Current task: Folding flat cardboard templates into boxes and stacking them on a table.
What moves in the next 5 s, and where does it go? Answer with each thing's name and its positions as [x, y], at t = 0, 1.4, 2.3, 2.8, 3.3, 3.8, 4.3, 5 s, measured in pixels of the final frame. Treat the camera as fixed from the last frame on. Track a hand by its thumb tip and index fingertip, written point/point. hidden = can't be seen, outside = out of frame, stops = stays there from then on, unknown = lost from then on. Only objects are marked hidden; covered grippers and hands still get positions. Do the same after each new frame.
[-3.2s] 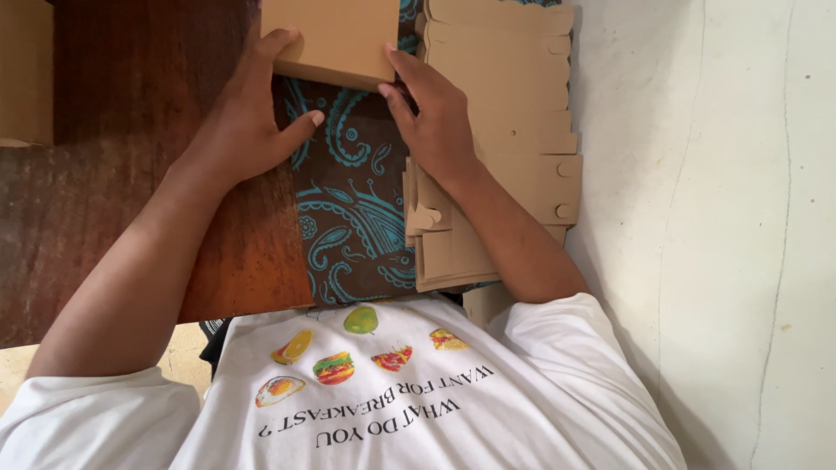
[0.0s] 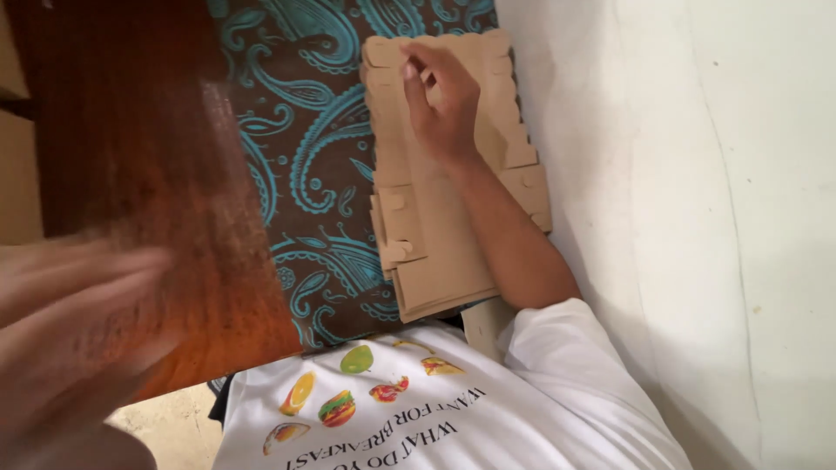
flat cardboard box template: [455, 176] [445, 187] hidden hidden [570, 52] [531, 71] [377, 147] [289, 168]
flat cardboard box template: hidden hidden hidden [410, 225] [383, 208] [417, 188] [449, 188] [449, 188]
left hand: [216, 324]/[203, 253] [329, 172]/[335, 142] [314, 146]/[321, 124] [319, 189]/[355, 154] [342, 178]/[347, 170] [323, 151]/[341, 135] [254, 197]/[318, 180] [236, 243]/[202, 196]
right hand: [407, 71]/[402, 49] [467, 81]/[455, 81] unknown

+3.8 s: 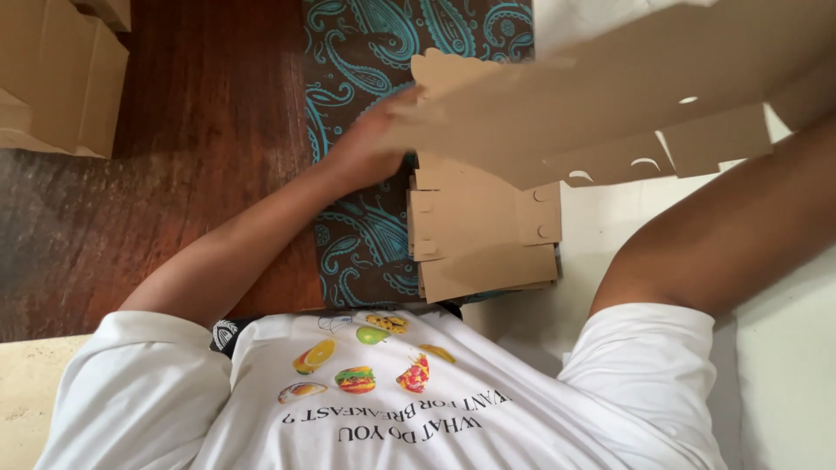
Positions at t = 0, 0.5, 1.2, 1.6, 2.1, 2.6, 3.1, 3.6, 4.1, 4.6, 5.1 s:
flat cardboard box template: [614, 102] [460, 143] [374, 147] [361, 154] stops
flat cardboard box template: [483, 189] [515, 196] stops
left hand: [399, 141]/[419, 128] [339, 165]/[391, 164] [304, 207]/[282, 159] [315, 160]/[311, 99] [338, 81]/[318, 34] [325, 74]/[308, 29] [316, 70]/outside [291, 62]/outside [288, 58]/outside [323, 76]/[323, 35] [323, 72]/[324, 35]

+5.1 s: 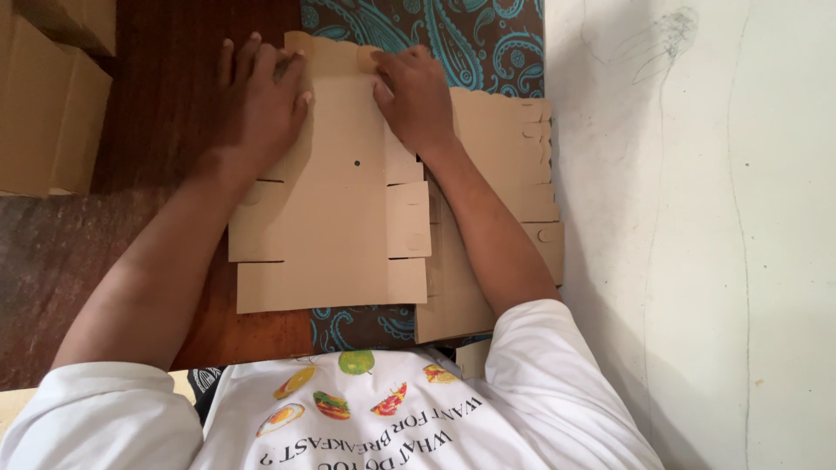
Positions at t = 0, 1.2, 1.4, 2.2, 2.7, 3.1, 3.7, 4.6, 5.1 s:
flat cardboard box template: [336, 174] [335, 150] [336, 135] [336, 134] [336, 134] [334, 132] [333, 133] [335, 123] [338, 132]
left hand: [301, 92]/[302, 56] [262, 80]/[273, 61] [266, 70]/[265, 44] [290, 100]/[298, 70] [276, 83]/[292, 68] [285, 80]/[290, 65] [286, 93]/[308, 40] [267, 68]/[267, 54] [253, 128]/[261, 87]
right hand: [377, 83]/[373, 51] [415, 61]/[432, 22] [404, 71]/[416, 20] [385, 101]/[373, 85] [382, 92]/[376, 84] [384, 92]/[375, 65] [370, 104]/[356, 54] [407, 66]/[408, 65] [408, 123]/[421, 91]

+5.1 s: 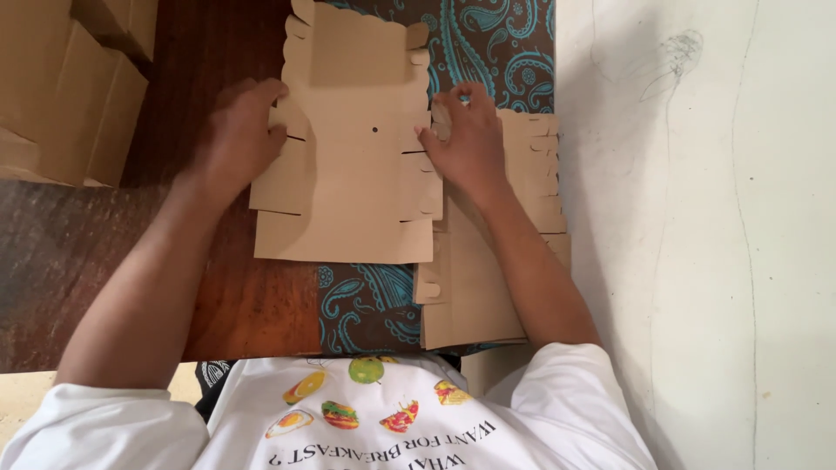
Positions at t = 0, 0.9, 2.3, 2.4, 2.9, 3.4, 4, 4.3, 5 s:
flat cardboard box template: [353, 138] [350, 137] [354, 139] [353, 138] [354, 143] [355, 143] [353, 115] [347, 116] [357, 115]
left hand: [271, 132]/[281, 93] [310, 138]/[318, 122] [312, 138]/[318, 118] [313, 139]/[318, 120] [315, 139]/[321, 131] [328, 147]/[342, 123] [285, 118]/[292, 96] [261, 121]/[240, 81] [310, 145]/[317, 133]
right hand: [422, 131]/[436, 101] [440, 116]/[447, 91] [425, 136]/[429, 102] [414, 150]/[412, 113] [405, 166]/[397, 145] [391, 176]/[379, 146] [428, 134]/[432, 108] [433, 130]/[441, 119] [414, 162]/[402, 152]

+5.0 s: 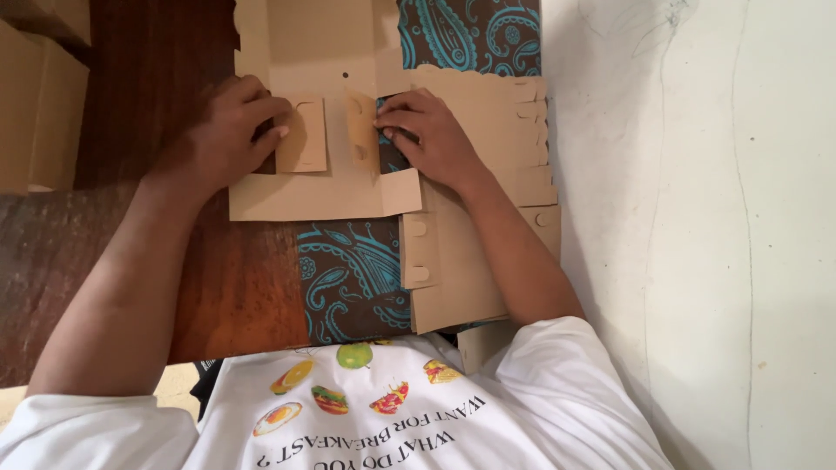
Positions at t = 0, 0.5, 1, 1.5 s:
left hand: [278, 125]/[284, 111] [274, 133]/[281, 112] [280, 150]/[285, 118] [304, 169]/[297, 120]
right hand: [390, 135]/[376, 125] [379, 122]/[373, 112] [373, 146]/[368, 120] [377, 155]/[367, 95]

